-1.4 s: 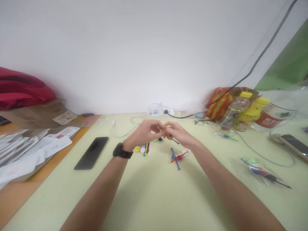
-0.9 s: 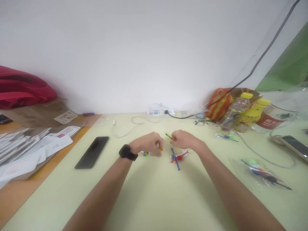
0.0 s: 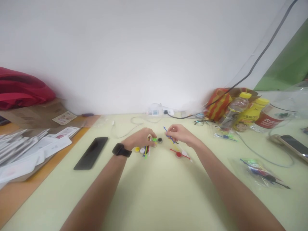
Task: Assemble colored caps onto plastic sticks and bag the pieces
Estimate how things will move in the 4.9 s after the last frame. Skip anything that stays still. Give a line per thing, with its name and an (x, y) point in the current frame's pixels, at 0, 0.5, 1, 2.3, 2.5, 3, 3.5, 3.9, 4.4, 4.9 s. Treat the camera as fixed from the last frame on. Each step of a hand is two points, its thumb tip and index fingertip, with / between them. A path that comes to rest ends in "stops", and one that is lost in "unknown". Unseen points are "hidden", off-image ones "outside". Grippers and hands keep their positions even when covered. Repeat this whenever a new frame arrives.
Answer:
blue cap: (168, 134) (165, 131) (163, 132) (160, 142) stops
red cap: (179, 154) (179, 154) (179, 154) (178, 152) (176, 148) (169, 139) (164, 133) (161, 141) (156, 151) (155, 148)
red stick: (180, 154) (180, 154) (180, 154) (181, 153) (178, 150) (172, 142) (165, 137) (165, 136) (168, 144) (168, 144)
white stick: (188, 157) (188, 157) (188, 157) (188, 157) (188, 157) (188, 157) (188, 157) (188, 157) (188, 156) (181, 146)
left hand: (156, 144)/(157, 139) (167, 136)/(167, 133) (163, 135)/(165, 133) (163, 143)/(163, 138) (158, 144)/(158, 137) (157, 144)/(158, 137) (164, 136)/(166, 135) (161, 148)/(163, 148) (155, 154)/(159, 150) (158, 149)/(159, 143)
right hand: (165, 135)/(169, 135) (161, 132)/(166, 131) (166, 135)/(164, 132) (182, 157)/(178, 153) (179, 152)/(175, 150) (170, 138)/(170, 139) (166, 136)/(165, 134) (167, 139)/(164, 137) (186, 155)/(188, 151) (186, 152)/(186, 149)

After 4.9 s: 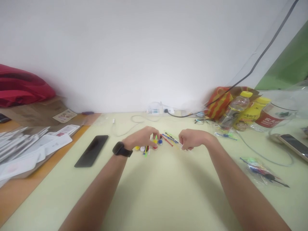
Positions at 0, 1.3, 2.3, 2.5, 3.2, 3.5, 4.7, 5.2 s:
yellow stick: (173, 142) hidden hidden hidden hidden (171, 148) (163, 149) (162, 150)
blue stick: (169, 138) hidden (167, 136) (167, 136) (167, 137) (167, 140) (162, 145) hidden
white cap: (182, 146) (163, 133) (160, 150) (161, 148) (159, 148) stops
white stick: (181, 144) (165, 131) hidden hidden (167, 148) (168, 150) hidden hidden
black stick: (172, 138) hidden (168, 135) (169, 135) (169, 136) (169, 141) (165, 148) (163, 148)
left hand: (157, 147)/(159, 142) (165, 141)/(161, 139) (161, 155)/(163, 153) (161, 153)/(164, 147) (163, 144)/(166, 140) (162, 139)/(164, 136) (152, 133)/(153, 130) (145, 136)/(142, 136)
right hand: (186, 150)/(185, 147) (164, 136)/(164, 137) (164, 139)/(167, 132) (164, 140)/(166, 133) (167, 142)/(168, 139) (168, 144)/(169, 141) (164, 142)/(162, 140) (161, 142)/(158, 140)

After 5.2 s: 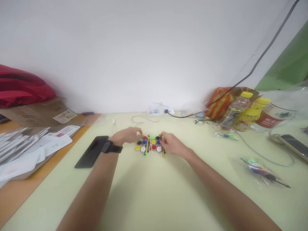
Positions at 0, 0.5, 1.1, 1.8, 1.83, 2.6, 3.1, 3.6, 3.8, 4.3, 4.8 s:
clear plastic bag: (261, 171) (261, 171) (261, 171) (237, 163) (236, 163) (220, 158) (201, 146) (193, 127) (190, 124) (210, 114) (191, 106)
yellow cap: hidden hidden hidden hidden hidden hidden hidden hidden (188, 128) (190, 136) (193, 145)
blue cap: hidden hidden hidden hidden hidden hidden hidden (188, 133) (190, 137) (195, 150) (195, 150)
left hand: (146, 137)/(142, 136) (150, 137)/(145, 139) (155, 136)/(155, 138) (150, 151)/(151, 137) (150, 151)/(151, 137) (149, 149)/(150, 137) (160, 147)/(163, 135) (174, 123)/(174, 120) (166, 121)/(169, 119) (179, 136)/(180, 133) (181, 140)/(184, 137)
right hand: (162, 143)/(159, 140) (163, 143)/(160, 140) (157, 151)/(158, 142) (223, 146)/(223, 138) (231, 147)/(231, 140) (232, 157)/(232, 156) (205, 146)/(206, 143) (197, 124)/(193, 117) (196, 117)/(192, 113) (225, 110)/(219, 107) (196, 111)/(194, 111)

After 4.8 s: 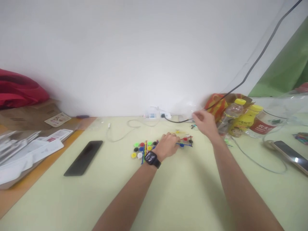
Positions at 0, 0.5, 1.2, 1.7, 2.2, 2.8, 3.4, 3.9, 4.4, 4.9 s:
green cap: hidden hidden (171, 134) (171, 127) (172, 131) (170, 138) (168, 144) stops
green stick: hidden hidden (172, 134) (170, 127) (173, 131) (173, 135) (182, 143) stops
yellow cap: (178, 132) (178, 132) (178, 132) (178, 132) (178, 132) (178, 132) (178, 132) (190, 144) (177, 131) (176, 133)
yellow stick: hidden hidden hidden hidden hidden hidden hidden (190, 145) (179, 132) (179, 133)
left hand: (177, 146)/(181, 143) (172, 141)/(178, 139) (173, 132)/(172, 132) (172, 129)/(171, 127) (172, 133)/(172, 132) (171, 142)/(171, 142) (167, 149)/(167, 144) (167, 148)/(167, 144) (180, 139)/(181, 131) (178, 137)/(178, 136)
right hand: (192, 117)/(191, 117) (181, 141)/(178, 140) (173, 137)/(170, 132) (171, 127)/(173, 129) (172, 133)/(171, 132) (174, 139)/(171, 139) (194, 151)/(191, 148) (192, 147)/(193, 144) (177, 137)/(176, 129) (178, 137)/(176, 134)

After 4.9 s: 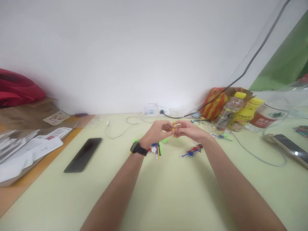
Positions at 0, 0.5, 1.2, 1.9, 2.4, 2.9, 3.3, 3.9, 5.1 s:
yellow cap: (173, 129) (174, 139) (170, 140) stops
yellow stick: (174, 128) (178, 134) (183, 141) stops
white cap: hidden hidden hidden (170, 122) (171, 130) (170, 152) (165, 145) stops
white stick: hidden hidden hidden (171, 120) (175, 123) (187, 139) stops
red cap: (195, 149) (195, 149) (195, 149) (195, 149) (195, 149) (195, 149) (195, 147) (178, 131) (171, 146)
red stick: (195, 150) (195, 150) (195, 150) (195, 150) (195, 150) (195, 150) (196, 148) (178, 131) (183, 138)
left hand: (175, 133)/(176, 131) (176, 142)/(174, 141) (165, 142)/(167, 137) (174, 124)/(171, 122) (173, 135)/(171, 134) (170, 157)/(171, 154) (165, 148)/(167, 143) (179, 131)/(178, 128) (171, 150)/(174, 147)
right hand: (175, 133)/(174, 130) (181, 136)/(178, 134) (195, 132)/(194, 132) (172, 120)/(173, 122) (174, 129)/(173, 129) (191, 139)/(190, 139) (197, 151)/(195, 149) (176, 131)/(178, 130) (192, 157)/(195, 151)

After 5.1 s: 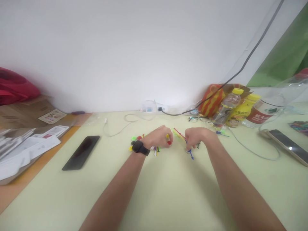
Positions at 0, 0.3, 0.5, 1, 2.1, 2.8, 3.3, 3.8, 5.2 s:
yellow stick: (179, 135) (179, 135) (179, 135) (179, 135) (179, 135) (179, 135) (179, 135) (177, 135) (167, 139)
red stick: (179, 133) (179, 133) (179, 133) (179, 133) (179, 133) (179, 133) (179, 133) (177, 132) (167, 137)
blue cap: (189, 150) (186, 146) (178, 135) (172, 126) hidden hidden (162, 147) (162, 147) hidden
blue stick: (191, 153) (186, 146) (179, 135) (172, 127) (172, 139) (172, 139) (172, 139) (172, 139) hidden
black cap: (198, 142) (198, 142) (198, 142) (198, 142) (198, 144) (176, 154) (171, 159) hidden hidden
black stick: (198, 143) (198, 143) (198, 143) (198, 143) (197, 145) (177, 153) (173, 146) (173, 140) hidden
left hand: (169, 147)/(172, 144) (170, 142)/(171, 136) (173, 132)/(172, 129) (172, 129)/(173, 127) (168, 154)/(167, 156) (172, 160)/(175, 152) (172, 161)/(175, 160) (171, 155)/(172, 155) (169, 151)/(171, 139)
right hand: (189, 153)/(192, 147) (190, 150)/(188, 147) (182, 139)/(179, 137) (174, 127)/(172, 126) (204, 146)/(200, 145) (179, 155)/(179, 153) (176, 153)/(175, 153) (179, 142)/(176, 131) (172, 149)/(166, 142)

